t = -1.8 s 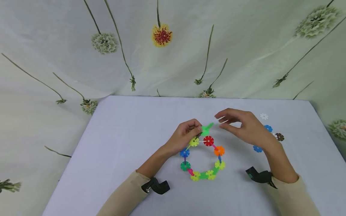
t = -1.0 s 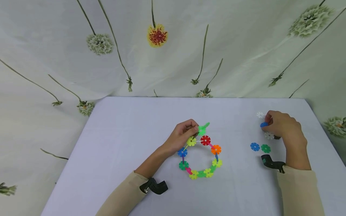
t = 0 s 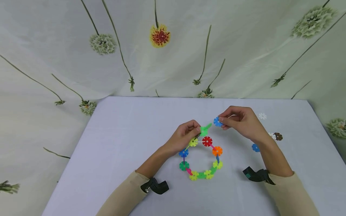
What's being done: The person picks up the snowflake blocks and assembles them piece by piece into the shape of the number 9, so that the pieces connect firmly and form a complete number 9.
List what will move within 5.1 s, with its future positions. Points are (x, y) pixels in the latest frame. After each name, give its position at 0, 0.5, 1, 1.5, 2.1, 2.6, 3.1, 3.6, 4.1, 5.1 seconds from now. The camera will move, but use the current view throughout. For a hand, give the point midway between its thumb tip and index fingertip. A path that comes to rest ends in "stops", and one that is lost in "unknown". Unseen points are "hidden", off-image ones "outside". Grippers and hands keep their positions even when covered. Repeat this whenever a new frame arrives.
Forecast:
blue snowflake block: (218, 122) (215, 122) (213, 123) (207, 127) (204, 124) (204, 124) (204, 125) (204, 125) (204, 126) (206, 128)
blue snowflake block: (256, 148) (256, 148) (256, 148) (256, 148) (256, 148) (253, 145) (220, 124) (209, 120) (209, 120) (207, 123)
left hand: (193, 131) (194, 132) (194, 132) (196, 131) (196, 124) (195, 125) (195, 125) (195, 126) (196, 127) (198, 128)
right hand: (213, 119) (210, 120) (208, 122) (202, 124) (236, 139) (241, 146) (215, 123) (205, 120) (205, 121) (203, 124)

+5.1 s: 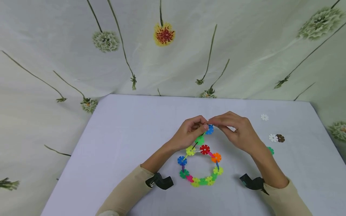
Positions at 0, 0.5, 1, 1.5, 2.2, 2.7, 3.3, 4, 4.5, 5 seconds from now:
blue snowflake block: (209, 129) (210, 128) (210, 129) (210, 129) (209, 130) (209, 130) (210, 133) (203, 136) (202, 134) (201, 133)
blue snowflake block: (210, 124) (215, 122) (214, 122) (214, 123) (214, 124) (214, 124) (214, 128) (207, 130) (205, 128) (204, 127)
green snowflake block: (271, 151) (270, 150) (270, 150) (259, 147) (224, 119) (220, 119) (218, 122) (212, 124) (210, 121) (208, 121)
white snowflake block: (273, 138) (273, 138) (273, 138) (273, 138) (273, 138) (273, 138) (273, 138) (273, 136) (274, 135) (257, 122)
left hand: (200, 128) (201, 128) (201, 128) (201, 128) (201, 128) (201, 129) (203, 131) (200, 125) (198, 123) (197, 122)
right hand: (206, 124) (239, 135) (262, 151) (252, 145) (220, 117) (215, 117) (212, 119) (224, 124) (267, 137) (252, 122)

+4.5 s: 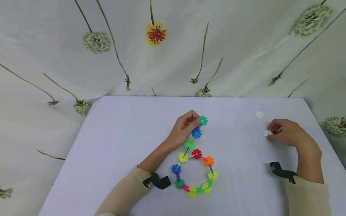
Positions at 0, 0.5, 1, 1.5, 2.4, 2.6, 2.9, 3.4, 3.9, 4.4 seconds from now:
white snowflake block: (268, 133) (251, 120) (221, 117) (211, 119) stops
brown snowflake block: (275, 133) (275, 133) (275, 133) (275, 133) (275, 133) (275, 133) (274, 133) (273, 134) (258, 123) (224, 116)
right hand: (262, 134) (246, 120) (217, 119) (207, 122) (207, 123) (215, 118) (249, 126) (270, 136) (252, 121) (220, 114)

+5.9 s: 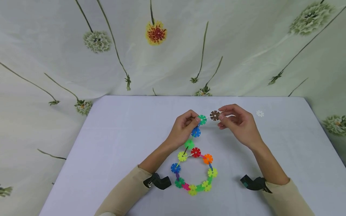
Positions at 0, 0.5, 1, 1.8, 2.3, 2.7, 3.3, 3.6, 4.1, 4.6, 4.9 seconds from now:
white snowflake block: (260, 113) (260, 115) (261, 117) (230, 113) (223, 114) (222, 114) (222, 115) stops
right hand: (214, 114) (247, 113) (253, 117) (225, 110) (220, 115) (219, 115) (218, 116) (217, 117) (215, 119) (215, 118) (207, 114)

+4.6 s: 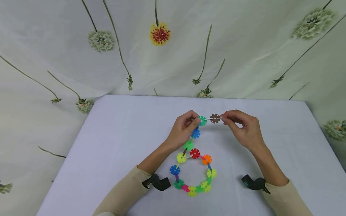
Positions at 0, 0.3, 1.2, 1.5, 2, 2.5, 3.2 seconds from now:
multicolored snowflake block assembly: (194, 164) (193, 164) (198, 157) (198, 150) (196, 150) (199, 142) hidden
blue snowflake block: (196, 133) (196, 132) (207, 127) (213, 125) (221, 139) (226, 135) hidden
blue snowflake block: (198, 127) (199, 126) (211, 122) (219, 121) hidden hidden hidden
green snowflake block: (202, 121) (203, 120) (215, 117) (224, 117) hidden hidden hidden
white snowflake block: (209, 119) (210, 119) (223, 117) (231, 119) hidden hidden hidden
brown snowflake block: (215, 118) (216, 117) (232, 118) (236, 128) (243, 146) (247, 143) hidden
white snowflake block: (221, 118) (222, 117) (237, 121) hidden hidden hidden hidden
left hand: (194, 121) (193, 121) (181, 146) (182, 139) (186, 136) (186, 128) unknown
right hand: (216, 120) (209, 115) (212, 118) (218, 118) (205, 133) (207, 130) unknown

